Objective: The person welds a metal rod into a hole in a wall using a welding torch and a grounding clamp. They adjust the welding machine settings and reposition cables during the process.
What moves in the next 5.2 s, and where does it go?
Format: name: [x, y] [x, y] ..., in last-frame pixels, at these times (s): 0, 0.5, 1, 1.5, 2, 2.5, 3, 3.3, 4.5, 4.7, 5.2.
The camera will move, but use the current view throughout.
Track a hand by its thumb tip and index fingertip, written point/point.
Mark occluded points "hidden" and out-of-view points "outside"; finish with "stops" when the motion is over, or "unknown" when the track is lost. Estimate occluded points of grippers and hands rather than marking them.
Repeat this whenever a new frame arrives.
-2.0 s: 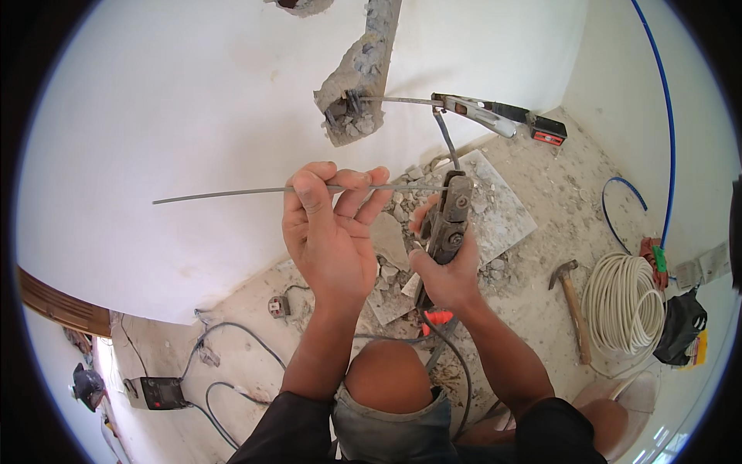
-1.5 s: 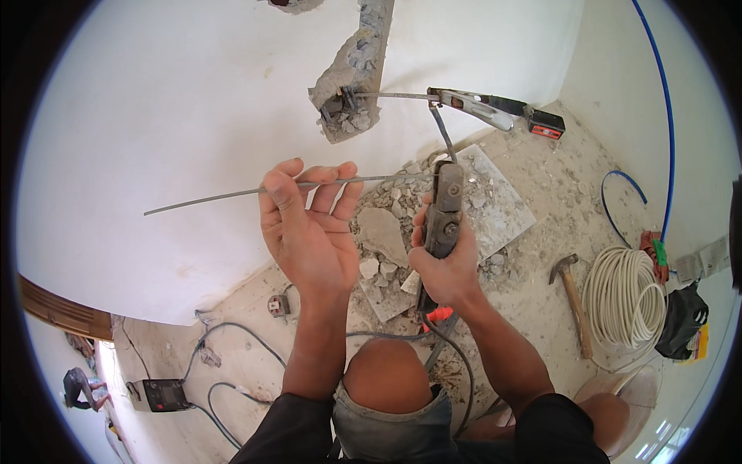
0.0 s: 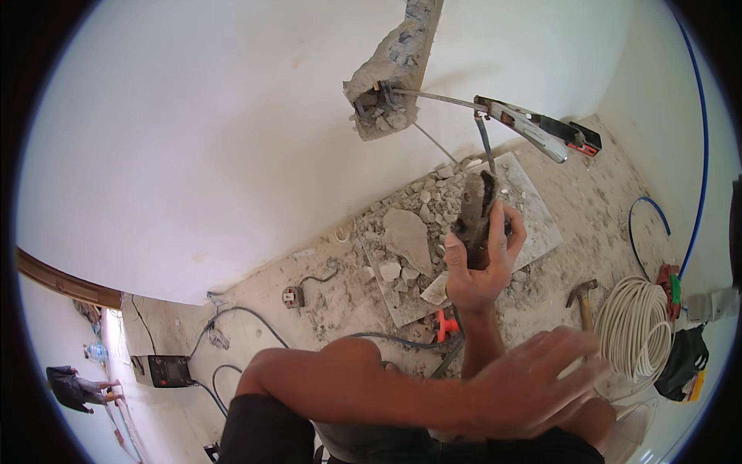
black electrode holder: [474, 218] [449, 200] [435, 193] [442, 204] [438, 198] [433, 198] [431, 197] [452, 204] [706, 324] [695, 242] [490, 63]
thin grey welding electrode: [436, 143] [428, 134] [411, 135] [422, 139] [417, 139] [418, 138] [417, 137] [430, 135] [715, 134] [585, 88] [380, 74]
black electrode cable: [456, 316] [444, 419] [444, 423] [437, 422] [438, 326] [435, 418] [434, 331] [443, 338] [538, 409] [530, 421] [493, 392]
grey grounding cable: [487, 147] [487, 147] [487, 147] [487, 147] [487, 147] [487, 147] [487, 147] [487, 147] [495, 171] stops
left hand: [585, 396]/[607, 356] [569, 379]/[603, 345] [574, 386]/[610, 355] [568, 391]/[609, 360] [570, 394]/[611, 360] [572, 392]/[615, 357] [574, 394]/[617, 363] [567, 420]/[612, 393] [555, 124]/[552, 120] [557, 126]/[553, 120] [564, 120]/[567, 117]
right hand: [453, 237]/[494, 201] [439, 214]/[466, 183] [430, 212]/[460, 180] [427, 213]/[458, 185] [427, 210]/[455, 184] [423, 210]/[449, 183] [419, 210]/[443, 181] [439, 225]/[478, 193] unknown

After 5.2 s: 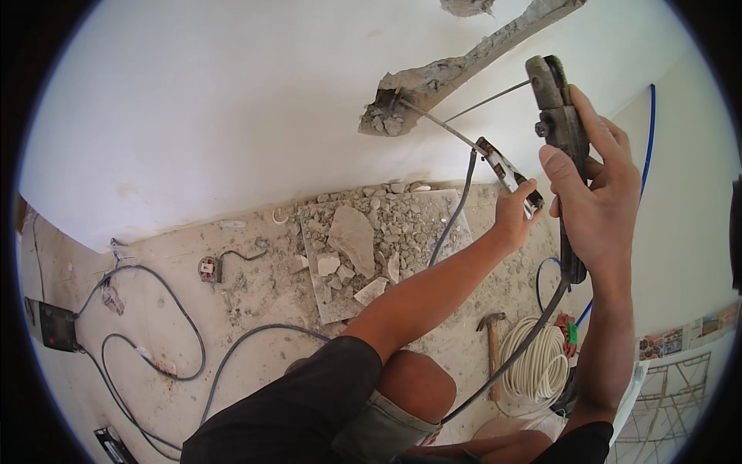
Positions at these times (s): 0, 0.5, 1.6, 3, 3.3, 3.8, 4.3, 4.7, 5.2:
black electrode holder: [566, 145] [629, 177] [518, 206] [588, 330] [586, 339] [588, 342] [586, 338] [564, 328] [506, 271]
thin grey welding electrode: [485, 101] [538, 78] [493, 128] [617, 203] [617, 219] [617, 225] [602, 218] [566, 203] [491, 178]
black electrode cable: [510, 362] [511, 362] [447, 336] [469, 359] [477, 361] [484, 361] [494, 365] [480, 368] [466, 361]
grey grounding cable: [460, 205] [460, 212] [460, 212] [460, 212] [460, 212] [460, 215] [460, 219] [463, 219] [481, 170]
left hand: [532, 182]/[532, 180] [528, 203]/[528, 211] [362, 388]/[356, 377] [420, 120]/[427, 130] [446, 123]/[449, 131] [448, 116]/[447, 125] [445, 124]/[445, 131] [449, 123]/[450, 130] [373, 256]/[365, 274]
right hand: [559, 156]/[572, 97] [614, 166]/[639, 120] [499, 208]/[548, 182] [603, 326]/[619, 315] [598, 337]/[618, 325] [602, 340]/[620, 325] [597, 337]/[610, 319] [564, 326]/[589, 306] [486, 281]/[533, 261]

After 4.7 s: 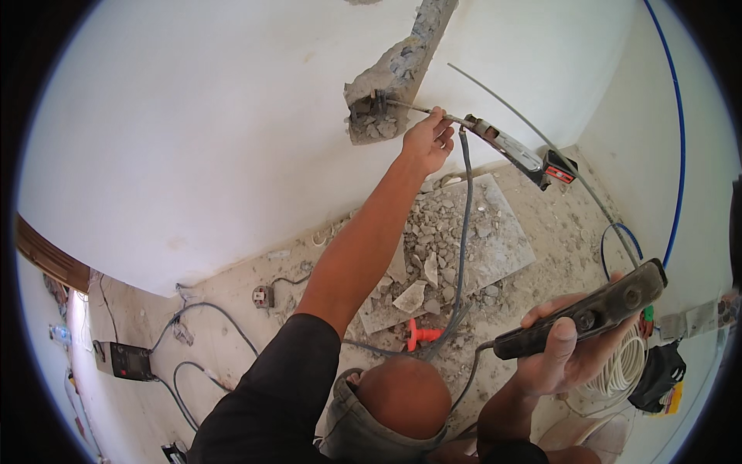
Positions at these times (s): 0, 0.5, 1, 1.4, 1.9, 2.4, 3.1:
black electrode holder: [589, 316] [504, 252] [502, 249] [440, 201] [456, 209] [440, 192] [440, 190]
thin grey welding electrode: [553, 145] [455, 148] [460, 145] [417, 137] [427, 132] [422, 131] [421, 127]
black electrode cable: [473, 374] [461, 365] [445, 362] [425, 398] [407, 287] [410, 289] [411, 294]
grey grounding cable: [468, 203] [461, 143] stops
left hand: [437, 107]/[442, 114] [394, 261]/[392, 281] [409, 198]/[413, 210] [379, 395]/[376, 391] [370, 404]/[378, 387] [372, 400]/[373, 388] [371, 396]/[369, 387]
right hand: [576, 314]/[629, 278] [480, 267]/[539, 232] [474, 260]/[533, 227] [425, 213]/[465, 186] [428, 219]/[473, 195] [422, 205]/[461, 180] [419, 203]/[459, 178]

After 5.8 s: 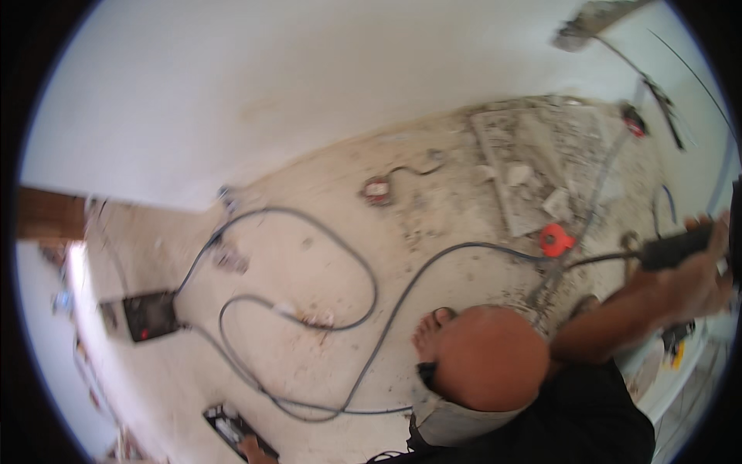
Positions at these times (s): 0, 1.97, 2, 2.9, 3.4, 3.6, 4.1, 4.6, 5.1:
black electrode holder: [690, 244] [668, 196] [667, 191] [655, 140] [651, 136] [652, 138] [652, 134] [652, 129] [645, 127]
thin grey welding electrode: hidden [682, 118] [683, 117] [656, 97] [651, 91] [652, 92] [651, 90] [653, 89] [645, 86]
black handheld welding shield: [239, 434] [175, 342] [169, 324] [615, 170] [602, 167] [605, 170] [609, 167] stops
black electrode cable: [586, 261] [583, 251] [588, 251] [644, 210] [631, 208] [630, 211] [628, 210] [630, 207] [622, 211]
left hand: [233, 399]/[225, 400] [154, 358]/[144, 354] [144, 356]/[134, 348] [710, 149]/[617, 78] [703, 179]/[594, 102] [704, 178]/[591, 103] [698, 167]/[588, 102] [700, 171]/[593, 105] [704, 180]/[593, 112]

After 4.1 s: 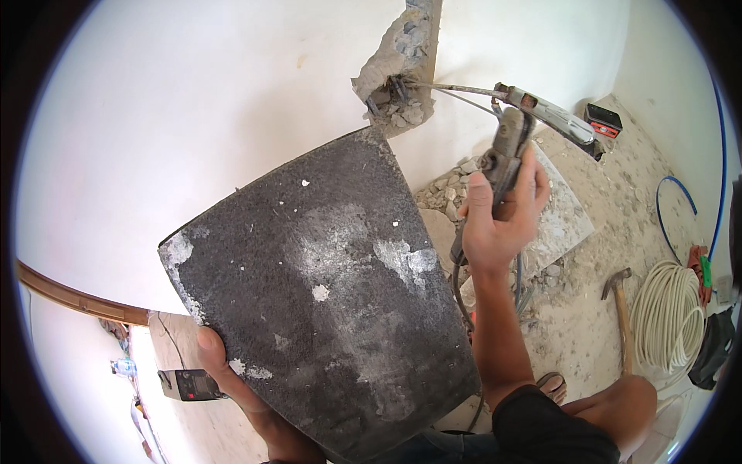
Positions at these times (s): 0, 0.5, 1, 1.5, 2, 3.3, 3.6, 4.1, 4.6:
black electrode holder: [502, 162] [495, 157] [486, 162] [500, 175] [502, 173] [483, 169] [495, 177] [486, 171] [522, 188]
thin grey welding electrode: [466, 101] [466, 98] [454, 105] [462, 107] [463, 106] [451, 105] [463, 106] [457, 107] [485, 108]
black handheld welding shield: [325, 290] [324, 291] [317, 299] [313, 299] [314, 298] [309, 299] [315, 299] [320, 302] [307, 283]
black electrode cable: [459, 300] [458, 298] [455, 303] [454, 303] [454, 302] [451, 298] [471, 427] [473, 429] [464, 314]
left hand: [187, 325]/[217, 286] [188, 327]/[221, 286] [185, 332]/[220, 291] [183, 332]/[222, 290] [190, 329]/[228, 287] [189, 323]/[235, 277] [192, 324]/[236, 277] [192, 325]/[234, 277] [187, 282]/[231, 247]
right hand: [480, 177]/[524, 148] [475, 179]/[522, 146] [466, 181]/[511, 148] [475, 186]/[524, 155] [474, 183]/[519, 153] [457, 187]/[504, 151] [463, 188]/[510, 157] [462, 185]/[509, 154] [499, 205]/[555, 167]

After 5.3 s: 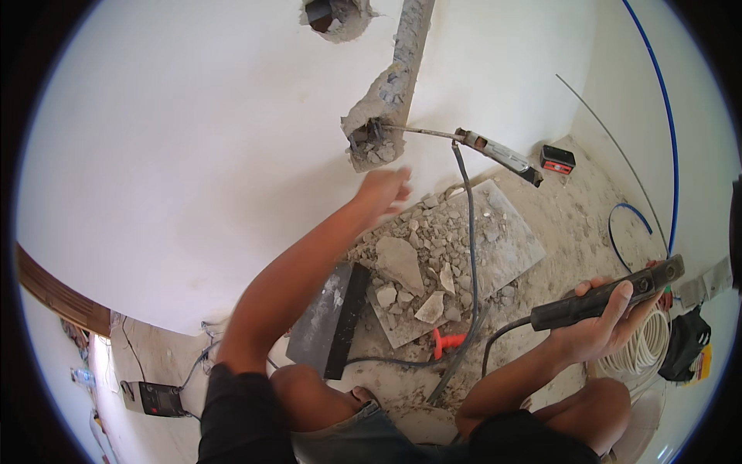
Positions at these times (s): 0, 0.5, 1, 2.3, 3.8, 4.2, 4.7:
black electrode holder: [612, 297] [631, 315] [620, 310] [600, 307] [450, 200] [475, 206] [402, 73]
thin grey welding electrode: [625, 157] [644, 168] [633, 159] [587, 136] [425, 146] [416, 141] [347, 82]
silver grounding clamp: [501, 154] [495, 144] [498, 154] [498, 141] [465, 153] stops
black handheld welding shield: [328, 317] [328, 317] [328, 317] [328, 317] [325, 317] [323, 317] [312, 314]
black electrode cable: [489, 343] [497, 356] [494, 352] [483, 356] [400, 313] [415, 343] [440, 335]
left hand: [407, 176]/[406, 184] [419, 125]/[427, 129] [423, 126]/[429, 133] [423, 119]/[429, 126] [314, 340]/[292, 328] [317, 340]/[294, 327] [322, 339]/[298, 329]
right hand: [634, 284]/[662, 275] [650, 307]/[664, 297] [646, 300]/[660, 288] [612, 304]/[632, 271] [438, 204]/[479, 184] [463, 209]/[505, 172] [384, 79]/[381, 27]

